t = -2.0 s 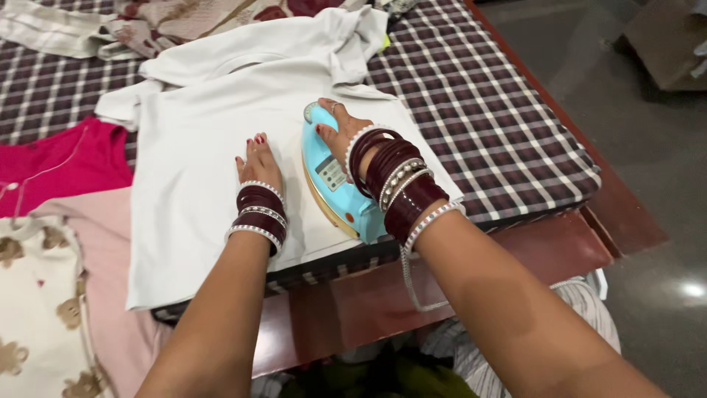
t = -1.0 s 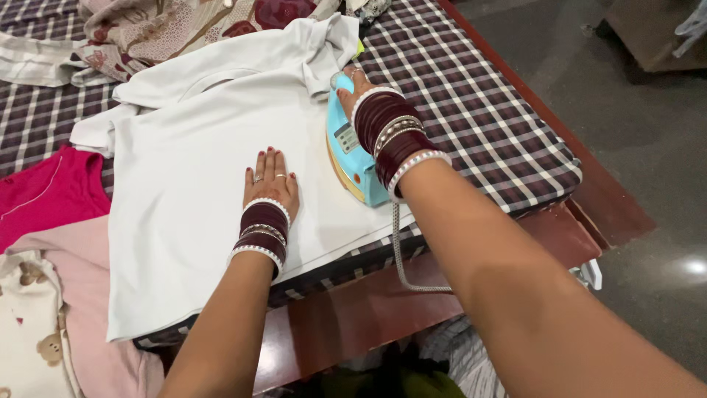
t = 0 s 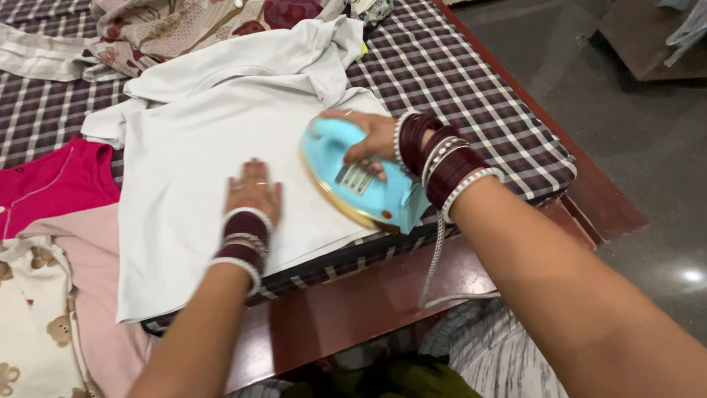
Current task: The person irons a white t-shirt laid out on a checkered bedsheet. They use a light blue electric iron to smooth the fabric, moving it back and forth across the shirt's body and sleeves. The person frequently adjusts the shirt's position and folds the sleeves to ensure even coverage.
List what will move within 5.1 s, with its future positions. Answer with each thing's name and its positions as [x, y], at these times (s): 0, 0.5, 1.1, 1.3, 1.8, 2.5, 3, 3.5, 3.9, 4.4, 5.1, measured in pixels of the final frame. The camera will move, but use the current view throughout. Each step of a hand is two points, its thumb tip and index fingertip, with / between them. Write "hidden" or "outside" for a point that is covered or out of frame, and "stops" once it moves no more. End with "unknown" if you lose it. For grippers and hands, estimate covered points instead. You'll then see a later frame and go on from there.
light blue electric iron: [362, 177] [265, 171] [219, 207] [203, 184] [183, 166] [160, 197] [148, 263] [202, 264] [212, 232] [230, 201] [274, 185]
left hand: [277, 183]/[261, 161] [201, 204]/[193, 181] [141, 199]/[119, 176] [136, 196]/[124, 171] [160, 205]/[134, 185] [78, 208]/[84, 197] [67, 187]/[95, 190] [97, 154]/[139, 156] [125, 179]/[158, 169] [151, 189]/[163, 175] [216, 200]/[194, 180]
right hand: [348, 164]/[326, 112] [238, 148]/[229, 101] [187, 190]/[177, 136] [170, 164]/[155, 114] [147, 145]/[138, 98] [105, 154]/[129, 124] [101, 220]/[123, 177] [158, 223]/[169, 185] [172, 183]/[187, 148] [197, 155]/[210, 123] [246, 135]/[259, 106]

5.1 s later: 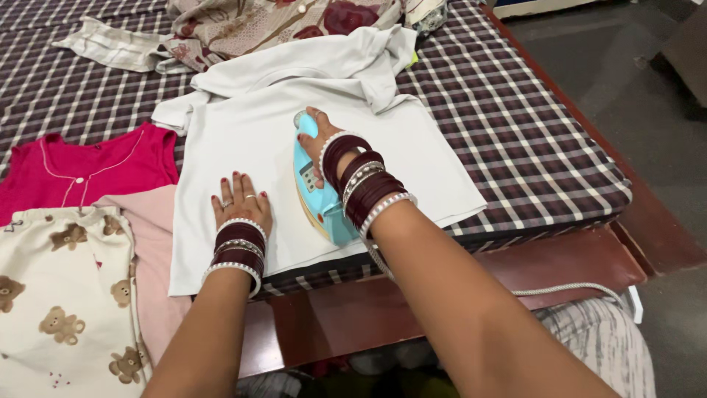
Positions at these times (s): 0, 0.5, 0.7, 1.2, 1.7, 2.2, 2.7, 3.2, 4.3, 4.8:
light blue electric iron: [318, 184] [353, 180] [363, 175] [396, 164] [416, 167] [441, 168] [431, 148] [448, 140] [473, 98] [481, 101]
left hand: [260, 195]/[241, 175] [299, 177]/[287, 158] [311, 177]/[294, 156] [335, 179]/[324, 154] [358, 166]/[345, 142] [368, 163]/[347, 138] [371, 167]/[350, 142] [373, 166]/[350, 140] [373, 159]/[354, 134] [351, 163]/[343, 143]
right hand: [298, 135]/[310, 109] [335, 137]/[345, 112] [344, 134]/[353, 109] [384, 120]/[393, 95] [404, 128]/[412, 101] [428, 128]/[435, 100] [420, 104]/[429, 79] [440, 100]/[451, 78] [438, 128]/[414, 106] [425, 157]/[413, 139]

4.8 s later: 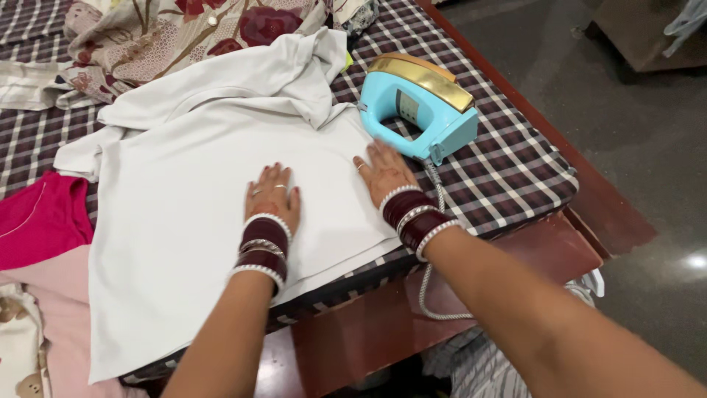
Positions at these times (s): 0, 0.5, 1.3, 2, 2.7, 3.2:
white t-shirt: [234, 193] [234, 193] [261, 243] [250, 222] [263, 261] [260, 248]
left hand: [295, 189]/[285, 167] [156, 235]/[140, 221] [144, 346]/[159, 345] [146, 235]/[120, 199] [137, 264]/[121, 273] [138, 207]/[120, 175]
right hand: [373, 173]/[359, 155] [380, 166]/[382, 157] [420, 249]/[415, 245] [347, 176]/[341, 149] [354, 180]/[343, 167] [324, 154]/[308, 136]

